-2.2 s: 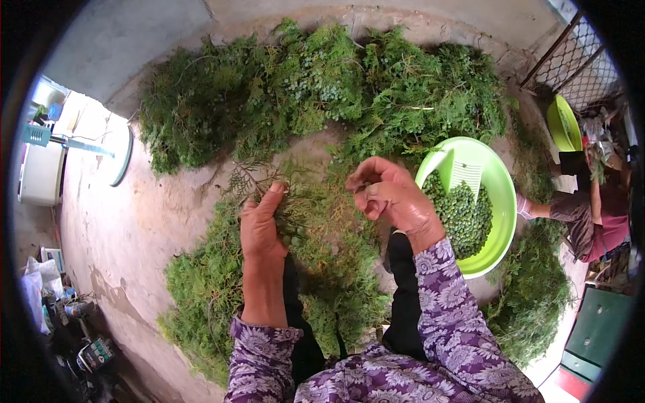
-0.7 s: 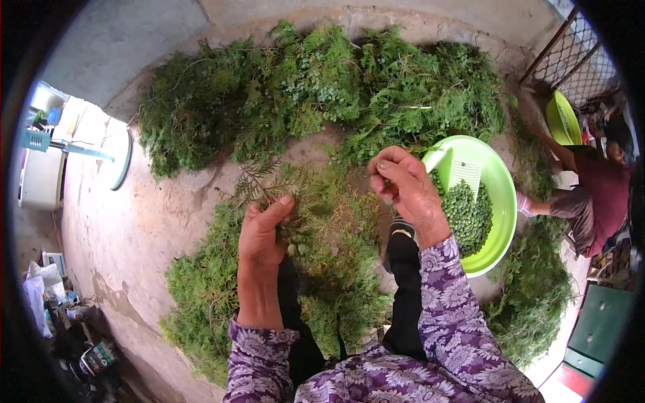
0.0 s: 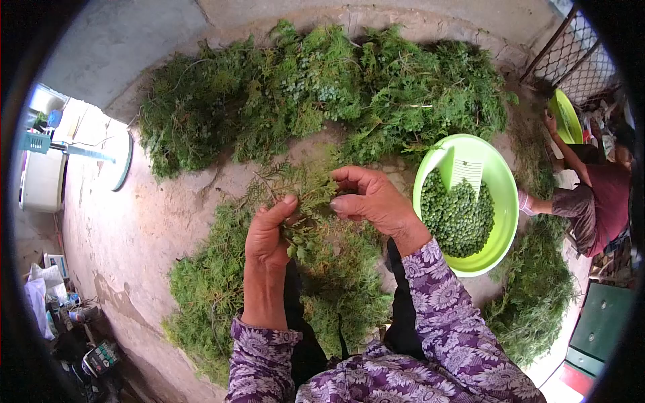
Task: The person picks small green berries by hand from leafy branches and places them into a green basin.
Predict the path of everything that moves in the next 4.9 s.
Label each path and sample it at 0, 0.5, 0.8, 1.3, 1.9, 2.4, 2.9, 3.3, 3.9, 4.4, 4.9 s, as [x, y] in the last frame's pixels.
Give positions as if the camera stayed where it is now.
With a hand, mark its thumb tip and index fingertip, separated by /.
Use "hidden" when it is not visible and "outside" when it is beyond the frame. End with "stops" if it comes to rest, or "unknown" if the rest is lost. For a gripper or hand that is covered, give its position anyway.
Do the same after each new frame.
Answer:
leafy cypress branch with berries: [300, 198] [300, 199] [300, 201] [302, 203] [293, 203] [275, 209] [309, 193] [311, 195] [311, 196] [317, 193] [310, 197]
left hand: [290, 198]/[292, 195] [291, 201]/[295, 196] [294, 202]/[295, 194] [318, 213]/[312, 203] [309, 212]/[300, 206] [260, 197]/[264, 202] [288, 187]/[292, 195] [311, 195]/[306, 194] [329, 208]/[323, 199] [335, 206]/[328, 188] [323, 200]/[317, 203]
right hand: [337, 200]/[329, 180] [337, 180]/[326, 177] [337, 178]/[328, 176] [338, 181]/[332, 178] [363, 166]/[360, 164] [481, 171]/[486, 162] [355, 195]/[344, 164] [357, 187]/[346, 177] [359, 167]/[358, 182] [353, 169]/[349, 187] [368, 160]/[357, 172]

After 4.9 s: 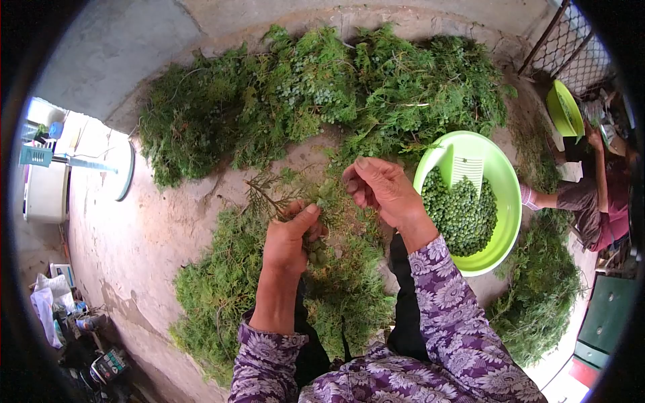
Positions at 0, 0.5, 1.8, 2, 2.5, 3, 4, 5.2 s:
left hand: [314, 207]/[308, 209] [321, 209]/[314, 212] [319, 209]/[313, 209] [322, 209]/[314, 210] [321, 210]/[314, 210] [327, 211]/[322, 213] [285, 188]/[290, 188] [306, 191]/[306, 194]
right hand: [358, 164]/[348, 177] [340, 197]/[330, 178] [328, 198]/[329, 185] [335, 189]/[335, 183] [332, 198]/[332, 181] [338, 190]/[335, 187] [329, 229]/[328, 207] [334, 199]/[335, 187]

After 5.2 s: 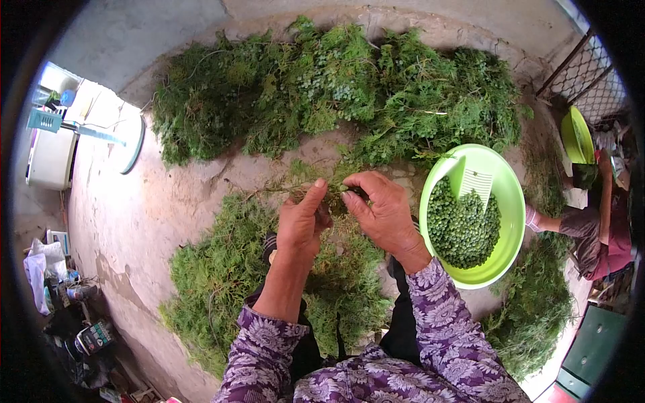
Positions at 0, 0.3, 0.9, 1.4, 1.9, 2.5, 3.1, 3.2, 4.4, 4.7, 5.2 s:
leafy cypress branch with berries: [314, 191] [309, 189] [304, 182] [317, 185] [306, 183] [313, 183] [307, 189] [306, 187] [306, 191] [307, 189] [310, 187]
handful of green berries: hidden hidden [363, 197] [349, 204] [368, 201] [371, 211] [374, 221] [377, 212] hidden hidden [340, 213]
left hand: [321, 184]/[320, 188] [308, 184]/[311, 185] [294, 182]/[295, 179] [325, 189]/[323, 183] [297, 182]/[301, 185] [306, 183]/[308, 188] [313, 192]/[310, 187] [299, 188]/[297, 187] [314, 198]/[307, 190] [304, 189]/[294, 186] [310, 188]/[305, 184]
right hand: [349, 195]/[352, 183] [341, 198]/[346, 187] [373, 179]/[361, 174] [329, 212]/[341, 198] [366, 192]/[354, 181] [337, 197]/[342, 194] [365, 209]/[359, 215] [376, 202]/[363, 201] [365, 194]/[364, 188] [335, 214]/[333, 207] [324, 224]/[325, 207]

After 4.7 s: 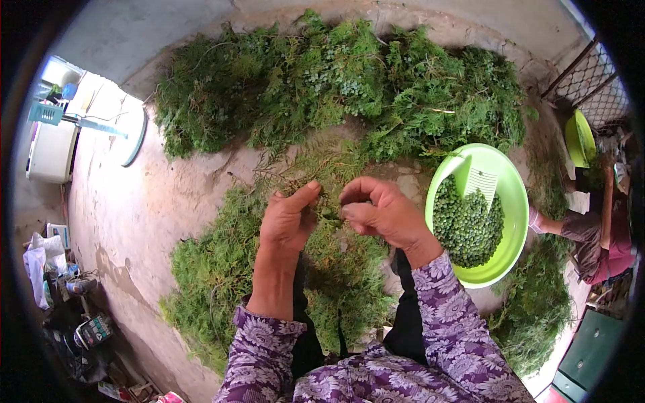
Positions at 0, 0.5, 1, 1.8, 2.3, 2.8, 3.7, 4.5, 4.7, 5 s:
handful of green berries: hidden [352, 210] [358, 205] [392, 201] [365, 195] [362, 196] [357, 199] hidden hidden hidden
left hand: [315, 184]/[305, 181] [321, 184]/[316, 179] [331, 187]/[329, 185] [304, 177]/[309, 178] [319, 181]/[318, 179] [311, 179]/[309, 177] [313, 180]/[316, 181] [318, 182]/[318, 180] [327, 186]/[324, 181] [330, 189]/[328, 185]
right hand: [348, 211]/[346, 204] [334, 220]/[336, 203] [343, 213]/[348, 196] [382, 182]/[376, 180] [344, 200]/[346, 192] [347, 217]/[351, 228] [336, 209]/[344, 198] [355, 184]/[347, 192] [342, 197]/[343, 199] [346, 204]/[347, 200]

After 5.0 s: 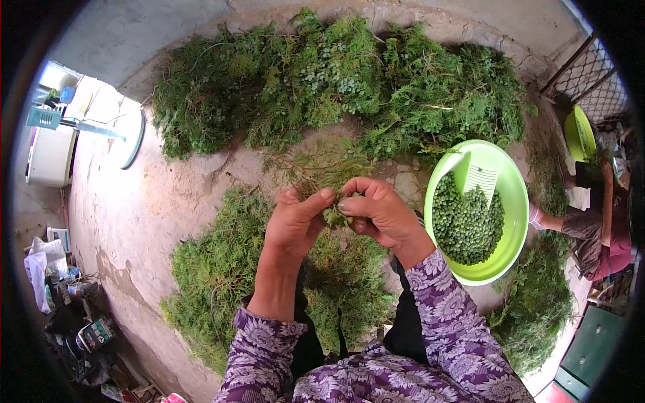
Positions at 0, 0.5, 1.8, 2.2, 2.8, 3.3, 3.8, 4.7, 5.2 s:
leafy cypress branch with berries: [324, 186] [321, 182] [309, 184] [313, 183] [314, 180] [321, 173] hidden hidden hidden
handful of green berries: hidden hidden [354, 201] [340, 206] [353, 199] [387, 184] [466, 178] hidden hidden
left hand: [326, 188]/[325, 184] [304, 177]/[310, 181] [308, 177]/[307, 179] [317, 181]/[314, 182] [320, 183]/[318, 185] [337, 201]/[333, 201] [364, 267]/[359, 254] [375, 307]/[386, 288] [289, 253]/[294, 226]
right hand: [343, 203]/[344, 199] [348, 195]/[343, 191] [331, 208]/[338, 193] [331, 214]/[335, 194] [338, 203]/[335, 189] [388, 176]/[374, 170] [470, 165]/[467, 157] [405, 187]/[408, 185] [344, 159]/[349, 147]

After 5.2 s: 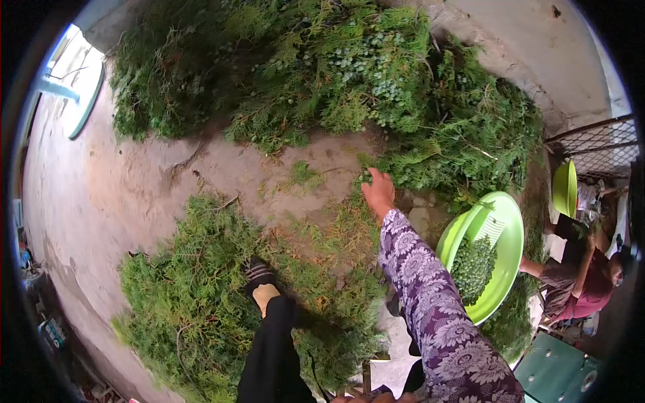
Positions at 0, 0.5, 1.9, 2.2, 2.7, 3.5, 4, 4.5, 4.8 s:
small cypress sprig with berries: [365, 178] [364, 186] outside outside outside outside outside outside outside
left hand: outside/[418, 395] outside/[414, 387] outside outside outside outside outside outside outside
right hand: [365, 186]/[372, 171] [370, 191]/[370, 182] outside outside outside outside outside outside outside

